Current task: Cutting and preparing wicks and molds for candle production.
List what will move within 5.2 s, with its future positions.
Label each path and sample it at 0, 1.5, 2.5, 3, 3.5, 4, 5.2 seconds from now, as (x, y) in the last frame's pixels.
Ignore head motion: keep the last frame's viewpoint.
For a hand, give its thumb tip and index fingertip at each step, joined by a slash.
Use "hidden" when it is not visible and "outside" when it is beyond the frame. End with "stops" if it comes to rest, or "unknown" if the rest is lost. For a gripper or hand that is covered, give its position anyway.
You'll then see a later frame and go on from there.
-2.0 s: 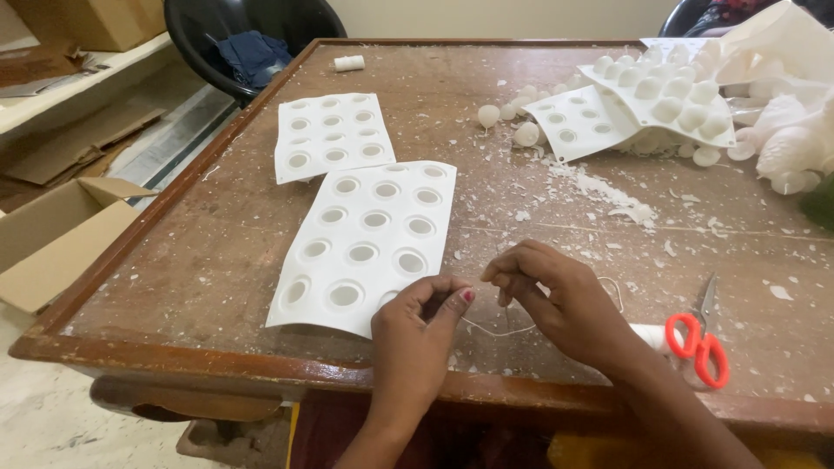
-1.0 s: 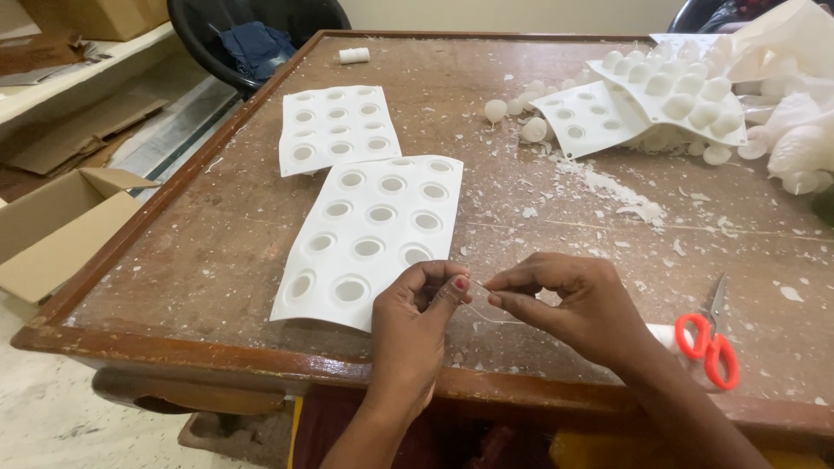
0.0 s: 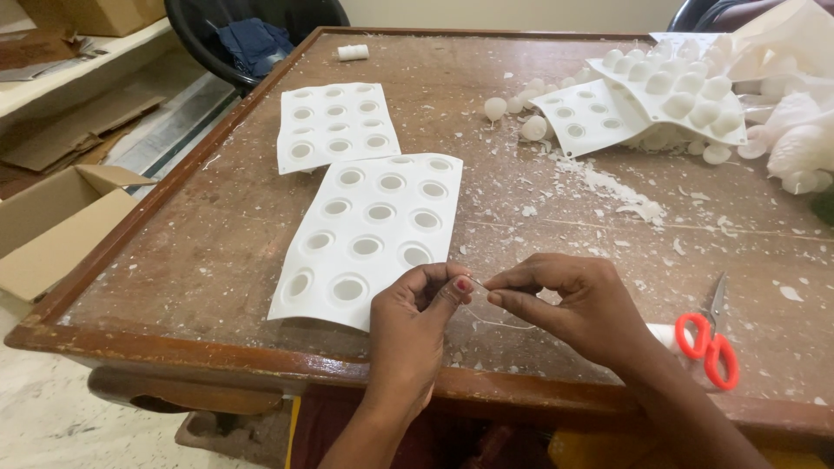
white wick string: (503, 324) (518, 324) (537, 320) (515, 315) (487, 377) (488, 390) (522, 356)
long metal needle: (474, 281) (474, 281) (524, 247) (504, 257) (466, 320) (449, 316) (463, 302)
left hand: (469, 280)/(472, 276) (456, 270)/(464, 280) (424, 297)/(422, 278) (366, 330)/(403, 303) (388, 247)/(386, 242) (393, 249)/(390, 248) (400, 289)/(437, 255)
right hand: (499, 301)/(492, 286) (518, 269)/(510, 251) (522, 269)/(525, 230) (504, 287)/(498, 243) (484, 360)/(462, 332) (479, 375)/(454, 349) (485, 312)/(500, 292)

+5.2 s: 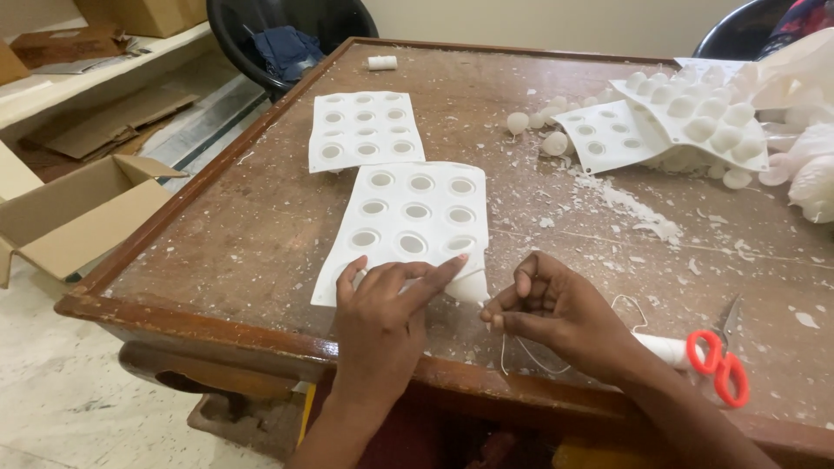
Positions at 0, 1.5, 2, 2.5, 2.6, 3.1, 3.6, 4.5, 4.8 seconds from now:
white silicone mold: (407, 234) (431, 241) (429, 239) (426, 238) (424, 237) (425, 237) (426, 240) (427, 246) (419, 240)
red-handled scissors: (719, 353) (719, 353) (719, 353) (719, 353) (719, 353) (719, 353) (719, 353) (711, 341) (640, 377)
white wick string: (537, 362) (529, 355) (548, 307) (505, 320) (500, 317) (505, 319) (552, 315) stops
long metal needle: (482, 306) (483, 272) (617, 224) hidden hidden hidden hidden (600, 285) (600, 285)
left hand: (423, 289)/(461, 258) (482, 303)/(496, 287) (472, 300)/(486, 277) (454, 294)/(468, 275) (453, 296)/(466, 276) (449, 296)/(464, 275) (453, 303)/(470, 282) (482, 331)/(477, 293) (486, 301)/(453, 278)
right hand: (503, 317)/(519, 299) (493, 269)/(493, 271) (632, 206)/(629, 204) (501, 323)/(508, 311) (497, 328)/(505, 319) (505, 331)/(520, 335) (568, 241)/(562, 225) (727, 372)/(716, 346) (670, 399)/(622, 379)

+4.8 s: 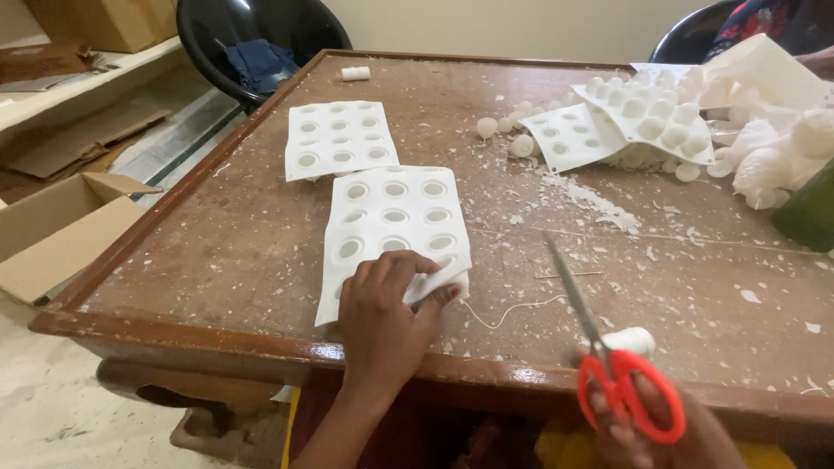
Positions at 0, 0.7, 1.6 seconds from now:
red-handled scissors: (605, 357) (501, 369) (628, 257)
left hand: (461, 295)/(429, 275) (439, 282)/(414, 262) (415, 290)/(419, 279)
right hand: (634, 378)/(593, 364) (546, 348)/(460, 387) (636, 275)/(643, 258)

